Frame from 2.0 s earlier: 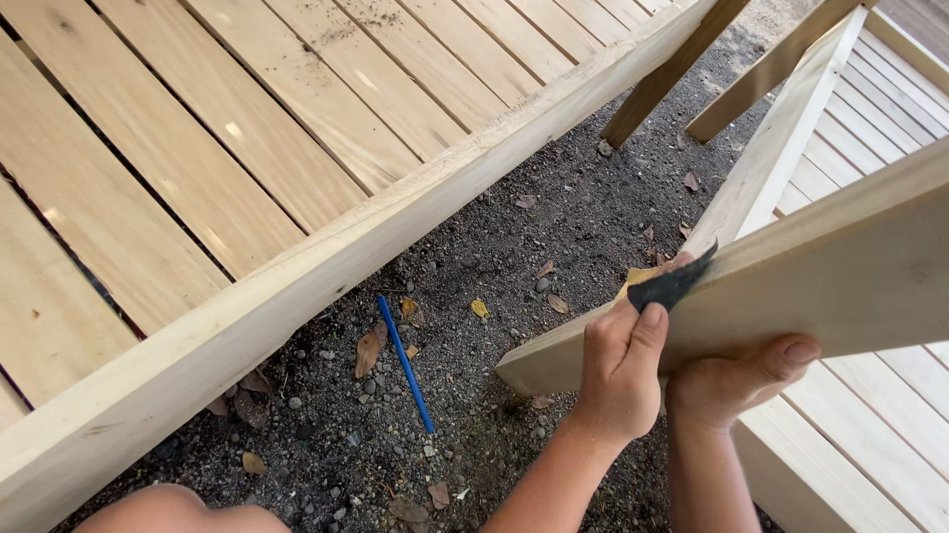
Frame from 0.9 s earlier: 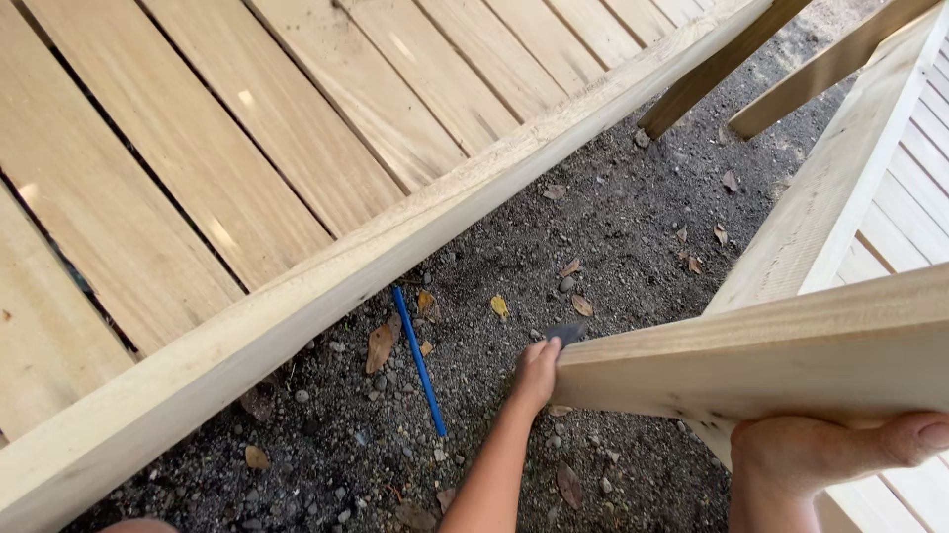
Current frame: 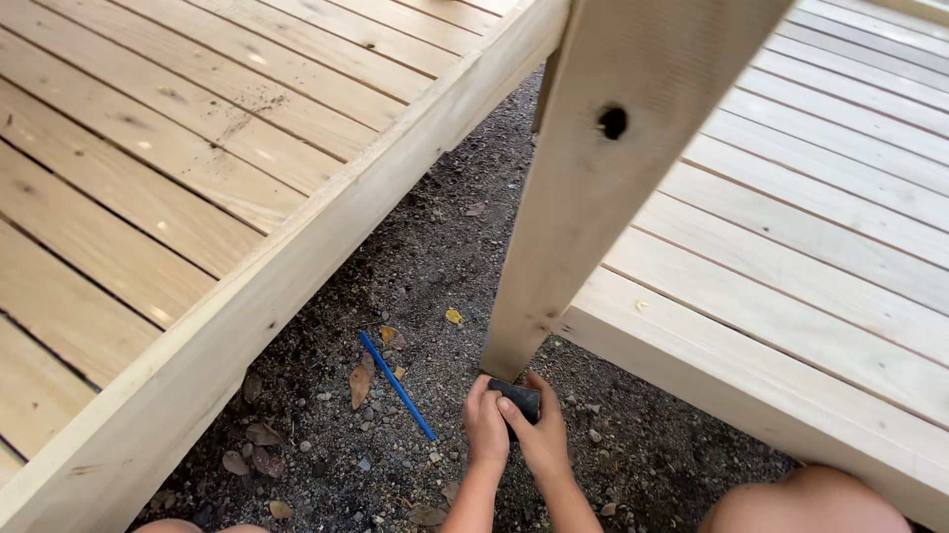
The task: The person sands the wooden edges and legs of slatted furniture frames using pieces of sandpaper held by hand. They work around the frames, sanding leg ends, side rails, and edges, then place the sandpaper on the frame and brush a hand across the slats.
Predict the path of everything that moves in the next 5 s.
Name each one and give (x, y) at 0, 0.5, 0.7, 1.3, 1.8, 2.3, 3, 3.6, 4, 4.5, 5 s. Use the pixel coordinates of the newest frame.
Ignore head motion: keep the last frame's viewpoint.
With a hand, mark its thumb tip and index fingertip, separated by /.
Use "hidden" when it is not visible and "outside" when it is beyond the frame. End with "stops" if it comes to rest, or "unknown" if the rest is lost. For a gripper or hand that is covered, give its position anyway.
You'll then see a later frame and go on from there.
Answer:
black sandpaper piece with tan backing: (517, 400) (518, 386) (518, 382) hidden hidden hidden hidden (530, 367) (532, 374) (534, 384) (537, 393)
left hand: (487, 389)/(496, 380) (460, 295)/(473, 284) (470, 302)/(475, 287) (478, 303)/(472, 281) (477, 294)/(477, 271) (458, 305)/(486, 295) (472, 299)/(498, 295) (471, 304)/(493, 297) (472, 311)/(496, 305) (482, 315)/(500, 317) (485, 320)/(493, 317)
right hand: (499, 405)/(517, 385) (549, 321)/(546, 313) (534, 328)/(541, 321) (570, 312)/(575, 305) (578, 313)/(582, 306) (557, 321)/(560, 317) (539, 300)/(539, 296) (533, 341)/(518, 334) (548, 302)/(542, 296) (580, 317)/(579, 310) (575, 328)/(576, 321)

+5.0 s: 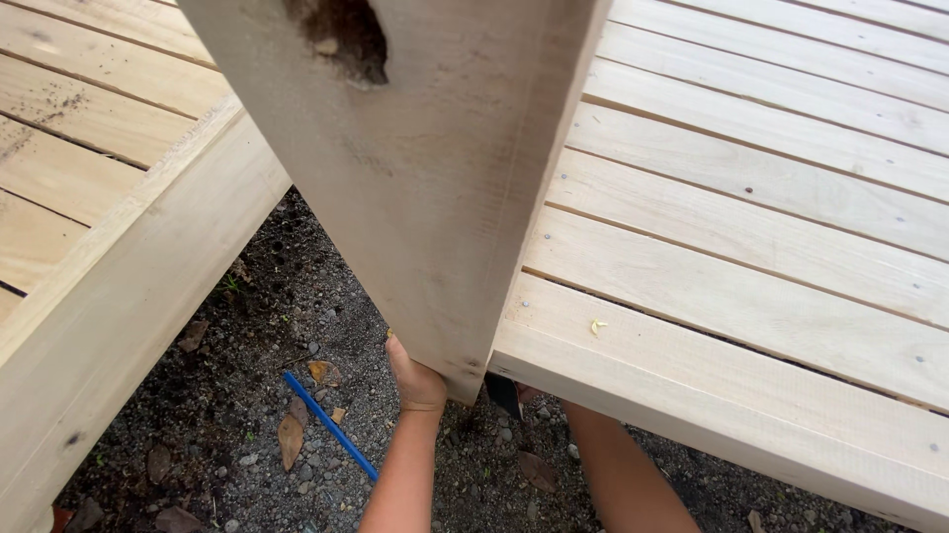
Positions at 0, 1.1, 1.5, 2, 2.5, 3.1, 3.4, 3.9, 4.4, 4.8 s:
black sandpaper piece with tan backing: (503, 394) (500, 412) (620, 347) (907, 475) (736, 269) outside (638, 64) (597, 119) (570, 155) (576, 168)
left hand: (423, 327)/(435, 320) (391, 268)/(441, 263) (384, 234)/(426, 219) (393, 302)/(379, 236) unknown
right hand: (535, 315)/(537, 305) (535, 378)/(519, 383) (537, 340)/(560, 284) (802, 427)/(801, 393) (781, 272)/(719, 291) outside (632, 88)/(536, 151) (638, 92)/(560, 141) (589, 181)/(534, 199) (592, 178)/(524, 213)

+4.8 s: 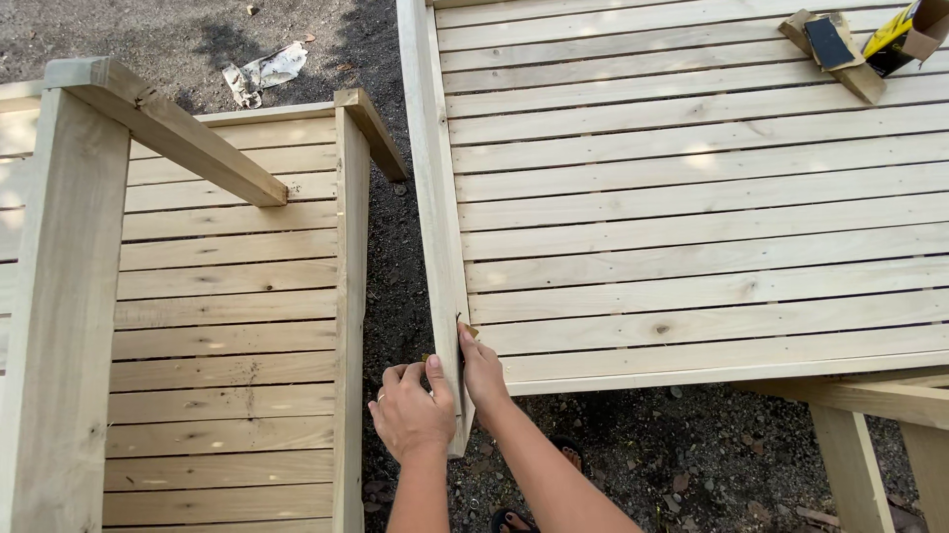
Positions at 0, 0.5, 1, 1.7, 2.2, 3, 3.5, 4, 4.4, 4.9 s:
black sandpaper piece with tan backing: (464, 332) (464, 346) (468, 348) (468, 342) (467, 329) (467, 352) (468, 337) (471, 344) (478, 397) (474, 409)
right hand: (469, 350)/(454, 347) (465, 337)/(459, 347) (466, 330)/(459, 338) (473, 351)/(454, 361) (473, 348)/(453, 364) (473, 383)/(458, 367) (468, 328)/(451, 334) (466, 352)/(445, 362) (473, 397)/(455, 387) (471, 416)/(451, 419)

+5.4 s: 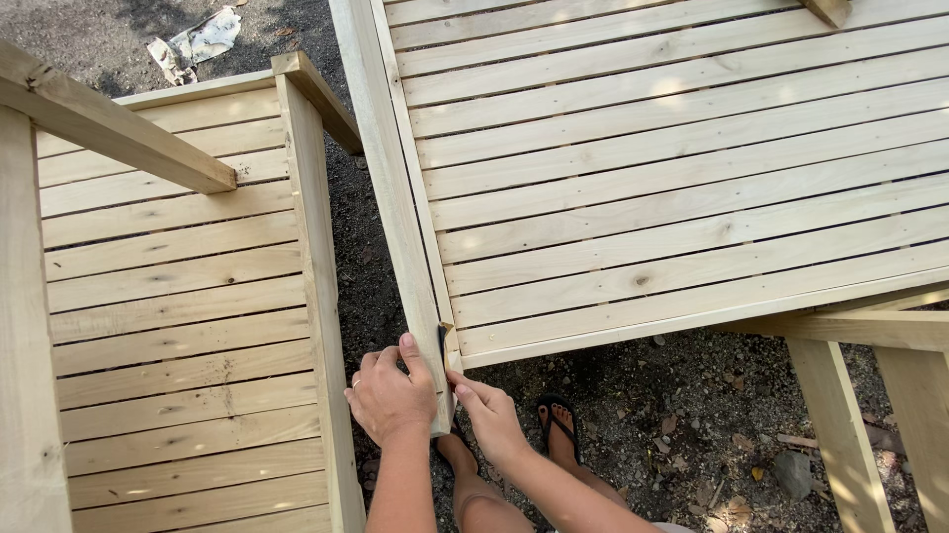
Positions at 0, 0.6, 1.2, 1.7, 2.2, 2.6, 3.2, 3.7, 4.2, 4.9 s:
black sandpaper piece with tan backing: (445, 345) (449, 366) (458, 401) (417, 286) (398, 222) (416, 290) (440, 222) (427, 226) (398, 188) (403, 240)
left hand: (406, 335)/(397, 351) (408, 337)/(402, 350) (405, 335)/(401, 348) (377, 326)/(374, 318) (386, 334)/(362, 305) (392, 334)/(374, 303) (400, 341)/(393, 321) (378, 234)/(370, 216) (366, 215)/(372, 206) (367, 220)/(369, 215)
right hand: (459, 391)/(448, 378) (451, 388)/(443, 369) (450, 391)/(433, 378) (421, 323)/(403, 284) (416, 266)/(386, 235) (437, 317)/(397, 291) (434, 237)/(419, 255) (425, 250)/(415, 237) (399, 218)/(388, 204) (396, 231)/(386, 220)

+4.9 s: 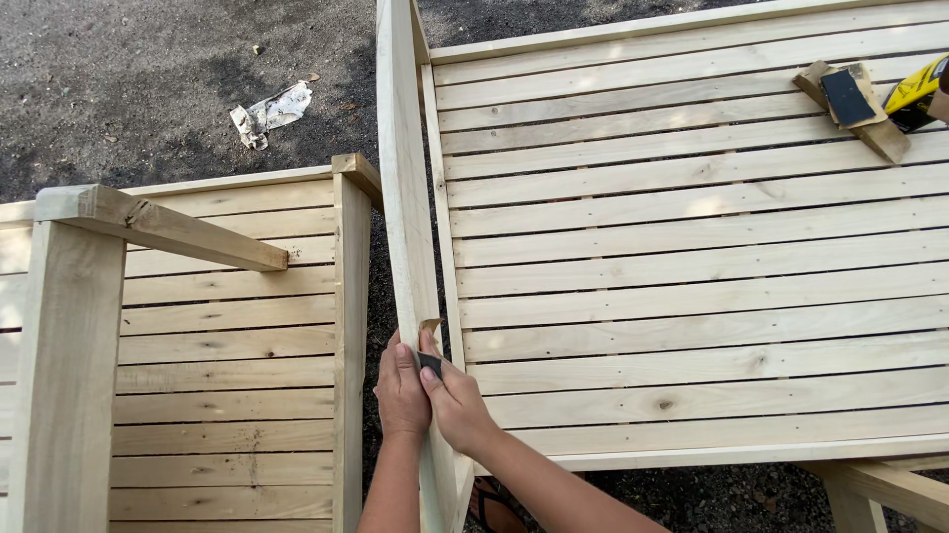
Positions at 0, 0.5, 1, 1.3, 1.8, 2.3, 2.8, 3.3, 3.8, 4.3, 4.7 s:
black sandpaper piece with tan backing: (430, 360) (439, 340) (446, 378) (456, 467) (457, 453) (449, 457) (440, 434) (445, 410) (435, 347) (438, 291) (448, 292)
left hand: (398, 341)/(401, 325) (405, 346)/(407, 337) (404, 346)/(407, 335) (403, 344)/(405, 338) (402, 340)/(409, 338) (401, 338)/(408, 339) (399, 344)/(400, 341) (400, 341)/(406, 342) (408, 340)/(412, 338) (424, 347)/(428, 340) (413, 236)/(408, 235)
right hand: (424, 354)/(416, 335) (434, 341)/(424, 323) (442, 379)/(433, 398) (443, 438)/(435, 425) (442, 432)/(437, 453) (437, 436)/(432, 417) (432, 417)/(424, 379) (438, 388)/(419, 390) (430, 338)/(420, 316) (431, 298)/(428, 283) (438, 284)/(430, 264)

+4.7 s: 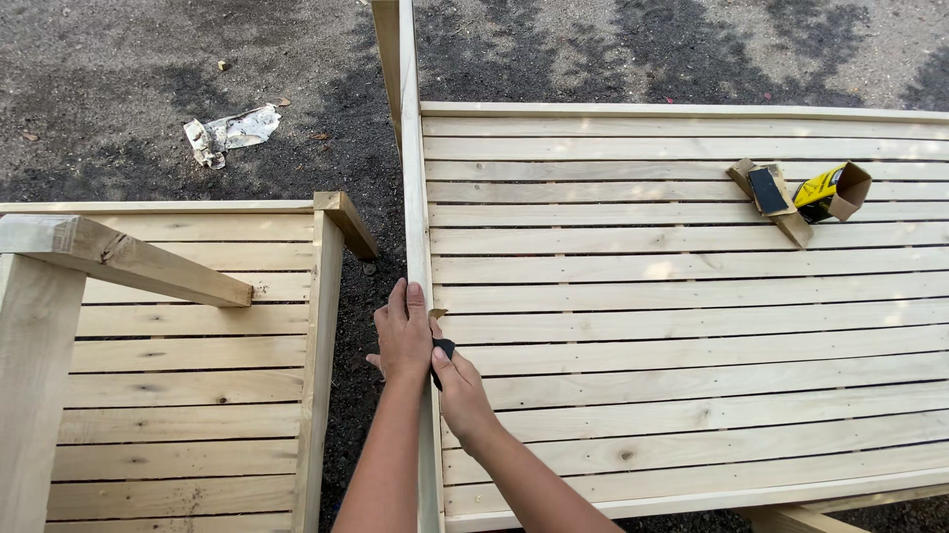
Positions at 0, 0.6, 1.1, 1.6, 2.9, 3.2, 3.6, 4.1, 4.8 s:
black sandpaper piece with tan backing: (442, 348) (427, 277) (420, 278) (420, 281) (460, 411) (464, 455) (442, 414) (463, 468) (457, 401)
left hand: (412, 291)/(400, 286) (393, 294)/(401, 309) (387, 301)/(391, 319) (383, 293)/(394, 320) (390, 426)/(387, 401) (391, 445)/(390, 415) (395, 437)/(400, 409) (393, 441)/(395, 418) (429, 428)/(432, 409)
right hand: (435, 340)/(423, 318) (429, 288)/(406, 289) (422, 292)/(410, 279) (423, 298)/(403, 294) (459, 419)/(443, 427) (461, 442)/(441, 440) (460, 407)/(450, 394) (458, 461)/(450, 472) (457, 425)/(446, 438)

